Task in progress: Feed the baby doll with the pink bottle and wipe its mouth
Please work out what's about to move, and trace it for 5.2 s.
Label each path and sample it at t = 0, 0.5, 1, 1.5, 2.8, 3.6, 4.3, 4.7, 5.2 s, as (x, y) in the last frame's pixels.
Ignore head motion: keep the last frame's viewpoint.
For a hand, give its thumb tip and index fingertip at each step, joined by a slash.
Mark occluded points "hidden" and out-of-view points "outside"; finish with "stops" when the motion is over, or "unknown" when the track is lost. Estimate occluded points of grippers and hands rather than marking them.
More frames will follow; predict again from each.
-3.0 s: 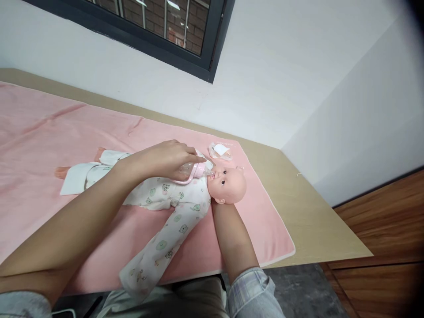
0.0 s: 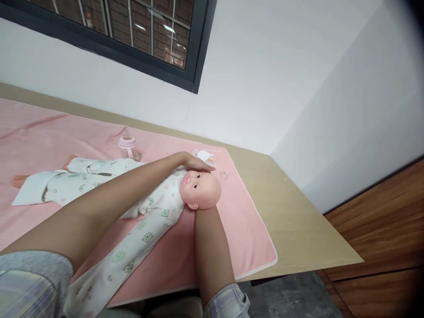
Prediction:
small white wipe: (203, 155) (203, 155) (203, 155) (205, 153) (187, 186) (187, 187) (194, 180) (197, 180) (196, 184)

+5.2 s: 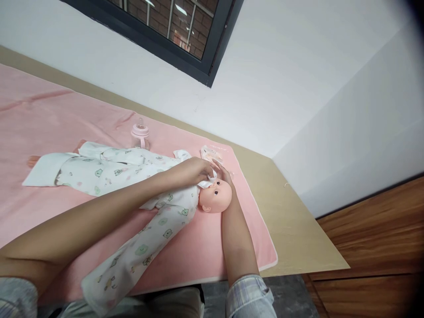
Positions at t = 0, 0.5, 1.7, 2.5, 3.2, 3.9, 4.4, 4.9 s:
small white wipe: (207, 181) (208, 180) (203, 179) (206, 176) (207, 177) (207, 180) (197, 158) (199, 155)
left hand: (204, 176)/(211, 182) (206, 176)/(209, 183) (202, 182)/(204, 183) (203, 175)/(206, 178) (205, 173)/(208, 179) (206, 177)/(210, 181) (198, 162)/(201, 154) (187, 153)/(200, 153)
right hand: (218, 163)/(214, 160) (219, 163)/(215, 160) (216, 164)/(212, 161) (216, 165)/(213, 161) (216, 165)/(212, 160) (216, 165)/(212, 160) (227, 155)/(220, 152) (199, 164)/(192, 159)

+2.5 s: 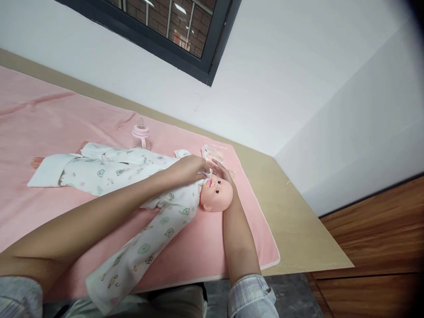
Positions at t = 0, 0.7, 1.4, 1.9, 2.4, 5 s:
small white wipe: (207, 175) (208, 176) (208, 179) (198, 158) (200, 155) (216, 154)
left hand: (204, 175)/(206, 177) (206, 172)/(209, 178) (207, 176)/(211, 180) (199, 161)/(202, 154) (188, 153)/(201, 152) (142, 142)/(141, 130)
right hand: (217, 164)/(214, 161) (217, 164)/(212, 159) (217, 164)/(213, 159) (227, 154)/(220, 151) (199, 163)/(192, 158) (229, 173)/(238, 166)

